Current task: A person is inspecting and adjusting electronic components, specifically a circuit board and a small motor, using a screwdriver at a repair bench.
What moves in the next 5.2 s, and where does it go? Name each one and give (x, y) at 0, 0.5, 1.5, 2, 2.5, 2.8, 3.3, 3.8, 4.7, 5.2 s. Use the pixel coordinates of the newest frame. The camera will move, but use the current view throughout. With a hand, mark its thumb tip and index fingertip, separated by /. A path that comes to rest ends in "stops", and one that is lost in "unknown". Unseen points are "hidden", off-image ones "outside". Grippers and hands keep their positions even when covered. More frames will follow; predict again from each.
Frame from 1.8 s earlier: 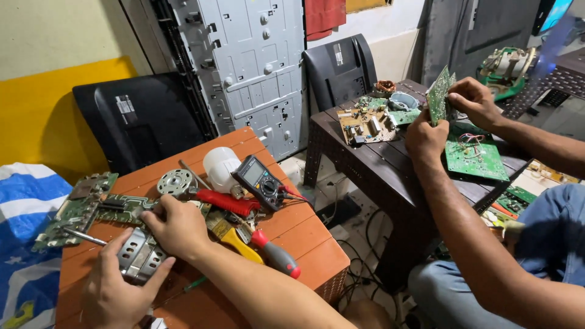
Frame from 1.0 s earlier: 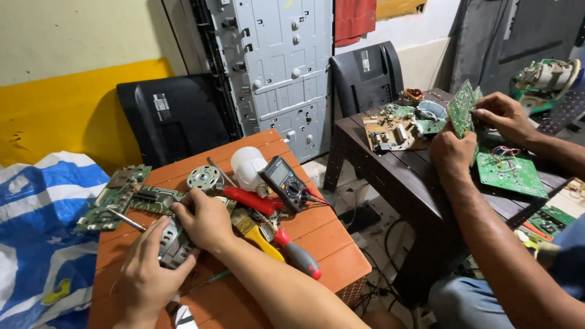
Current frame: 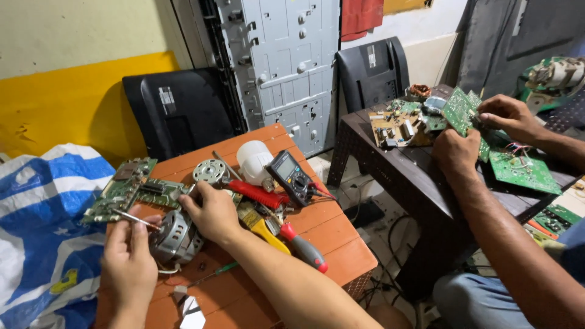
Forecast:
left hand: (139, 225)/(140, 207) (139, 218)/(151, 222) (191, 232)/(166, 218) (191, 242)/(158, 217) (188, 241)/(162, 215) (187, 238)/(166, 217) (191, 243)/(167, 219) (186, 243)/(166, 220) (192, 245)/(167, 222) (193, 245)/(171, 222)
right hand: (181, 197)/(196, 203) (180, 198)/(197, 204) (180, 200)/(197, 203) (194, 183)/(201, 184) (181, 197)/(196, 199) (182, 195)/(199, 201) (176, 213)/(190, 214) (184, 198)/(197, 202) (186, 200)/(201, 201) (188, 200)/(204, 204)

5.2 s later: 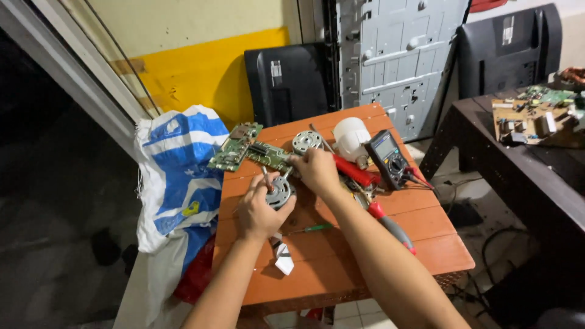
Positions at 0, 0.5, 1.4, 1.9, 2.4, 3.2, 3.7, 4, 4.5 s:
right hand: (290, 161)/(302, 167) (280, 172)/(291, 179) (288, 159)/(299, 167) (285, 160)/(296, 169) stops

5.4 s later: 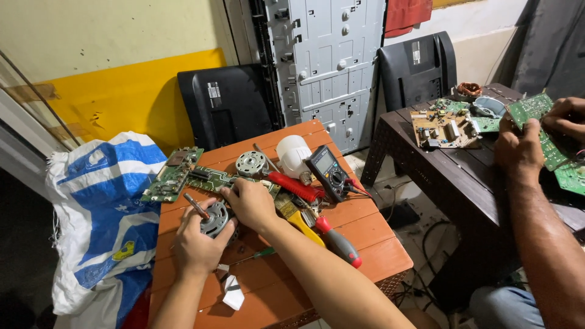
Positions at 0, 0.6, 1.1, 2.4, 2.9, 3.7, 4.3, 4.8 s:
small silver electric motor with shaft: (213, 219) (214, 220) (220, 223) (219, 224) (218, 224) (219, 229) stops
left hand: (230, 223)/(214, 202) (230, 222)/(214, 202) (205, 211)/(218, 207) (226, 213)/(215, 205) (222, 212)/(210, 207) (222, 219)/(216, 210) (220, 217)/(216, 207) (215, 219)/(215, 210)
right hand: (221, 188)/(238, 201) (221, 189)/(238, 201) (220, 190)/(239, 201) (224, 185)/(238, 193) (229, 179)/(242, 185) (225, 190)/(239, 198) (223, 194)/(234, 201) (228, 189)/(242, 195)

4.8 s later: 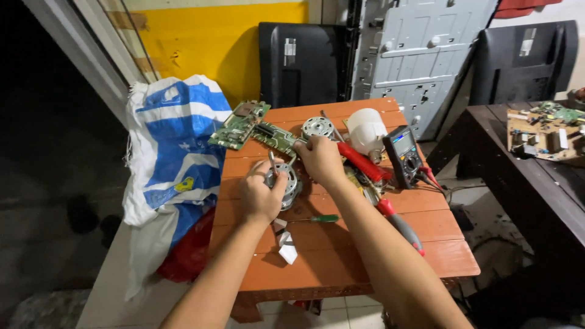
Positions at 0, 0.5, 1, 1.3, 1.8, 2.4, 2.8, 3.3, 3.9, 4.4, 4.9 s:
right hand: (295, 147)/(305, 156) (296, 147)/(307, 157) (297, 145)/(307, 157) (296, 149)/(305, 157) (301, 142)/(309, 151) (294, 154)/(305, 163) (300, 148)/(308, 154) (296, 153)/(307, 158) (292, 159)/(301, 168) (290, 153)/(311, 166) (295, 150)/(309, 164)

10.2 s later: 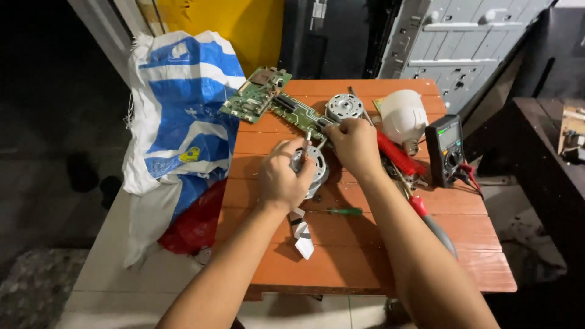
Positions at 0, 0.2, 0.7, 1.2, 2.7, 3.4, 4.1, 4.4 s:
left hand: (310, 158)/(310, 146) (311, 158)/(309, 146) (304, 156)/(305, 144) (306, 164)/(307, 149) (315, 162)/(297, 140) (323, 169)/(309, 147) (320, 173)/(310, 147) (320, 174)/(309, 146)
right hand: (328, 130)/(336, 139) (325, 132)/(333, 139) (346, 111)/(353, 124) (330, 127)/(337, 139) (324, 130)/(335, 155) (334, 137)/(343, 153) (347, 119)/(345, 131) (319, 145)/(327, 155)

